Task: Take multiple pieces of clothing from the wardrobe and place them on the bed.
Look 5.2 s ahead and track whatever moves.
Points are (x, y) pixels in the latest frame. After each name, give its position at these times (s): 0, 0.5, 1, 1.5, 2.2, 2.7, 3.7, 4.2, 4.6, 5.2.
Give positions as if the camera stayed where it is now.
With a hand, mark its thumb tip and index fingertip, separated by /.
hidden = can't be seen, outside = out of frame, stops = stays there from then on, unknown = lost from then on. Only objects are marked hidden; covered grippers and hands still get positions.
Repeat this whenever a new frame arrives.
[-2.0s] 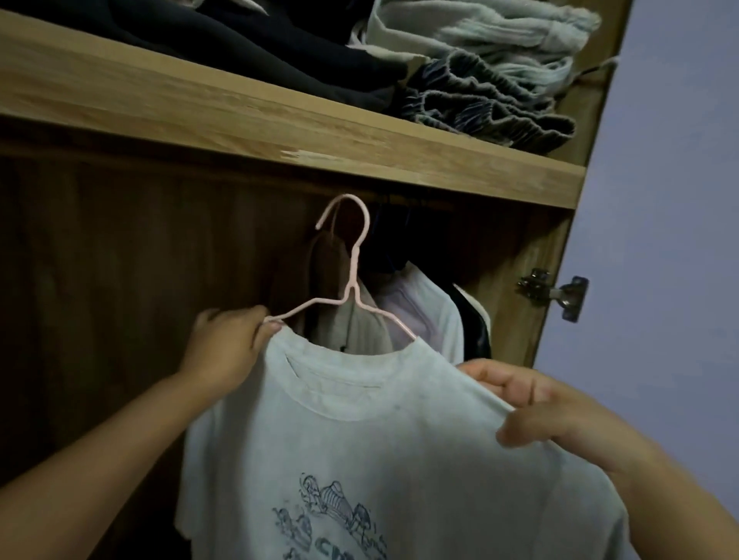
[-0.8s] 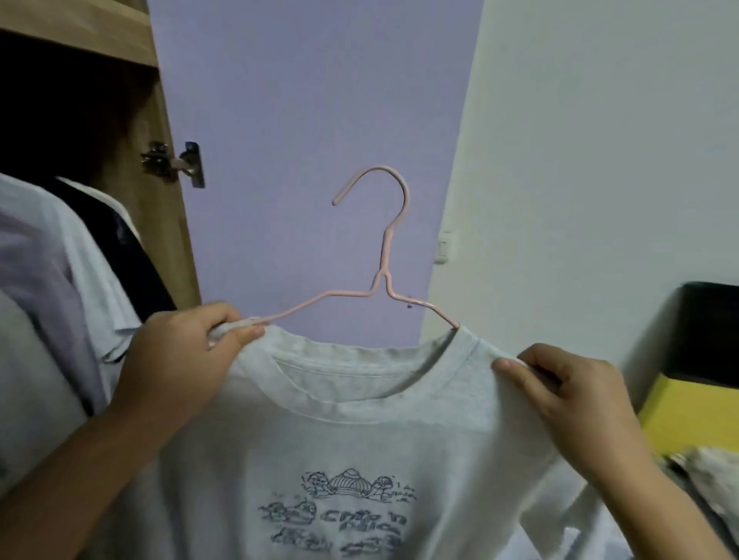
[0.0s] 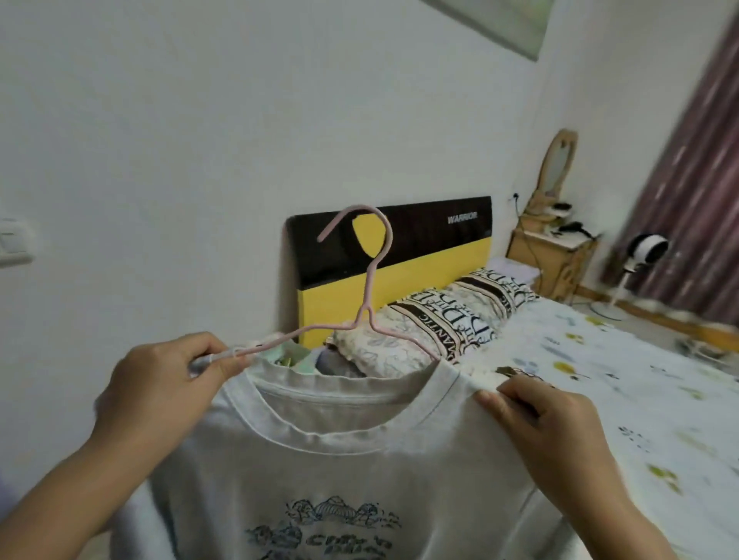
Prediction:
white cartoon-print T-shirt on pink hanger: (346, 502) (537, 469) (520, 390) (538, 361) (525, 393) (516, 407) (510, 341) (510, 341) hidden hidden
left hand: (251, 359)/(236, 355) (444, 352)/(440, 357) (482, 323)/(476, 328) (505, 317)/(501, 321) (499, 366)/(494, 357) (493, 381)/(486, 375) (465, 314)/(458, 312) (402, 297)/(385, 286) (353, 352)/(315, 337) outside
right hand: (470, 392)/(495, 419) (651, 430)/(675, 457) (627, 385)/(640, 406) (608, 352)/(612, 354) (574, 392)/(572, 398) (549, 412)/(549, 421) (501, 317)/(498, 315) (439, 287)/(428, 277) (375, 301)/(351, 285) (56, 441)/outside

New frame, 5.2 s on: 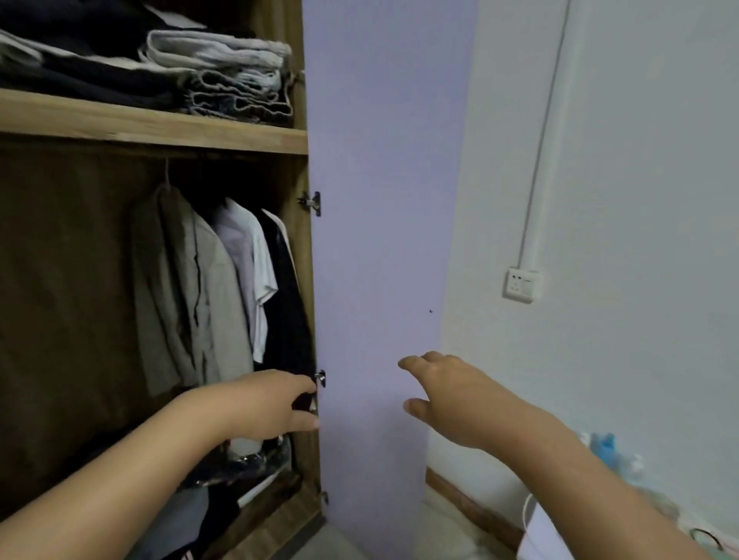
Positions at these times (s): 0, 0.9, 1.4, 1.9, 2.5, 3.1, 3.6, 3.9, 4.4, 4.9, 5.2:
beige blazer on white hanger: (194, 306) (194, 306) (194, 306) (188, 288) (200, 284) (272, 315) (339, 335) (361, 358) (441, 456) outside hidden
left hand: (327, 414)/(325, 377) (205, 285)/(199, 279) (157, 253)/(155, 246) (132, 239)/(134, 236) (128, 221)/(132, 217) (218, 232)/(208, 251) (289, 254)/(277, 273) (318, 271)/(304, 281) (426, 334)/(422, 332) outside unknown
right hand: (399, 393)/(396, 358) (264, 259)/(252, 255) (199, 232)/(198, 212) (186, 238)/(170, 219) (214, 239)/(192, 216) (317, 263)/(293, 255) (367, 268)/(393, 276) (399, 297)/(421, 312) (525, 419)/(542, 461) unknown

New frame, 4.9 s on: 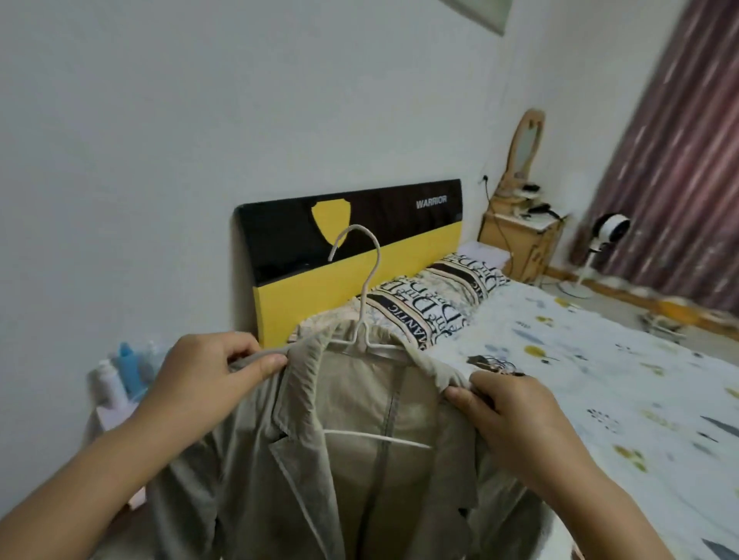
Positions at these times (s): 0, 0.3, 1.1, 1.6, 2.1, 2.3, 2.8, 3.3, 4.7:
beige blazer on white hanger: (364, 479) (470, 461) (501, 373) (509, 367) (487, 398) (486, 401) (482, 403) (478, 373) hidden
left hand: (293, 358)/(263, 371) (410, 341)/(392, 357) (482, 299)/(471, 305) (495, 310)/(487, 315) (477, 368)/(467, 369) (478, 359)/(469, 360) (469, 368)/(463, 369) (469, 343)/(462, 345) (249, 352)/(219, 328)
right hand: (440, 381)/(486, 412) (555, 376)/(603, 409) (566, 334)/(590, 349) (562, 345)/(563, 351) (531, 372)/(528, 374) (516, 384)/(523, 382) (515, 388)/(511, 383) (502, 358)/(499, 362) (296, 313)/(265, 291)

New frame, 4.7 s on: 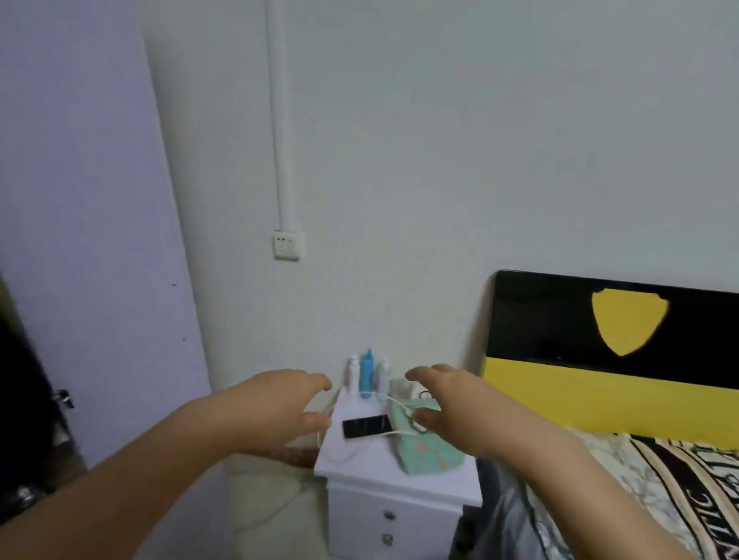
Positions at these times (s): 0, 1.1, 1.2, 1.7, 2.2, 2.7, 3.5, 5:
lilac T-shirt on blue hanger: hidden outside outside outside outside outside outside (232, 484)
left hand: (339, 411)/(342, 374) outside outside outside outside outside outside (164, 319)/(153, 331)
right hand: (404, 402)/(396, 361) outside outside outside outside outside outside (285, 394)/(292, 439)

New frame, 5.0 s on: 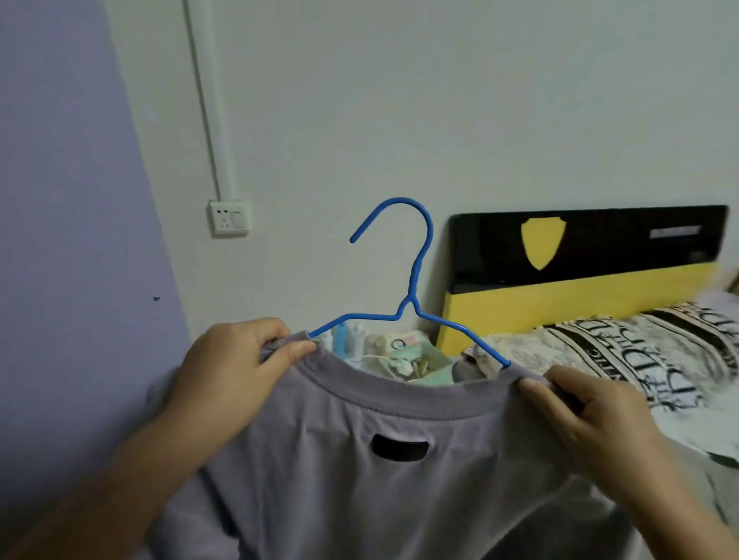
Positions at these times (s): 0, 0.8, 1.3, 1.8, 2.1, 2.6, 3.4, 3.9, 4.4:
lilac T-shirt on blue hanger: (393, 496) outside outside outside (737, 554) outside (665, 555) stops
left hand: (313, 343)/(278, 364) outside outside outside outside (725, 465)/(695, 457) (723, 446)/(708, 444) (696, 389)/(682, 382) (629, 329)/(604, 319)
right hand: (508, 383)/(563, 423) outside outside outside outside outside outside outside (676, 334)/(657, 319)

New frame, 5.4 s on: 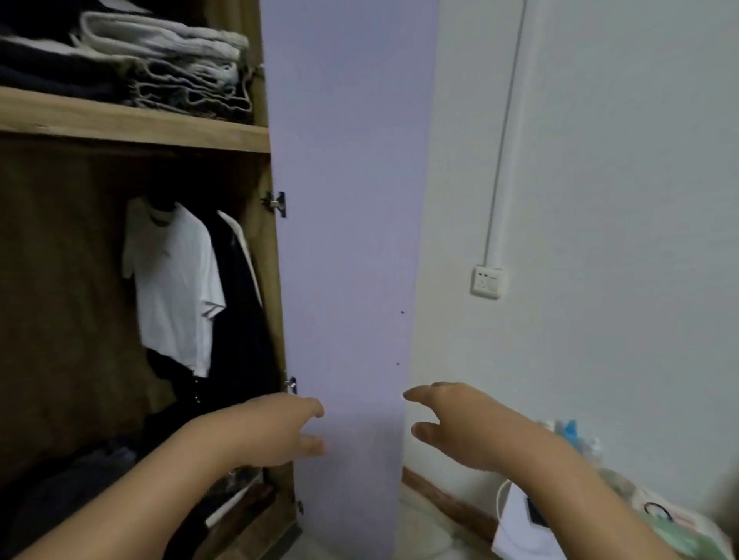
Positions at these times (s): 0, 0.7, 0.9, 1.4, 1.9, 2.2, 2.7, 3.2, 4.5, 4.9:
white small-text T-shirt on black hanger: (173, 283) (173, 283) (173, 283) (173, 283) (157, 268) (156, 253) (209, 297) (297, 359) outside outside
left hand: (334, 439)/(332, 404) (202, 308)/(196, 301) (192, 288)/(187, 280) (154, 251)/(151, 245) (109, 238)/(115, 234) (99, 237)/(107, 235) (135, 228)/(139, 212) (233, 270)/(227, 276) (709, 539)/(676, 520) outside
right hand: (405, 415)/(395, 378) (251, 303)/(243, 289) (236, 277)/(227, 265) (186, 224)/(190, 203) (150, 228)/(145, 211) (163, 216)/(152, 194) (222, 254)/(207, 239) (324, 306)/(307, 291) unknown

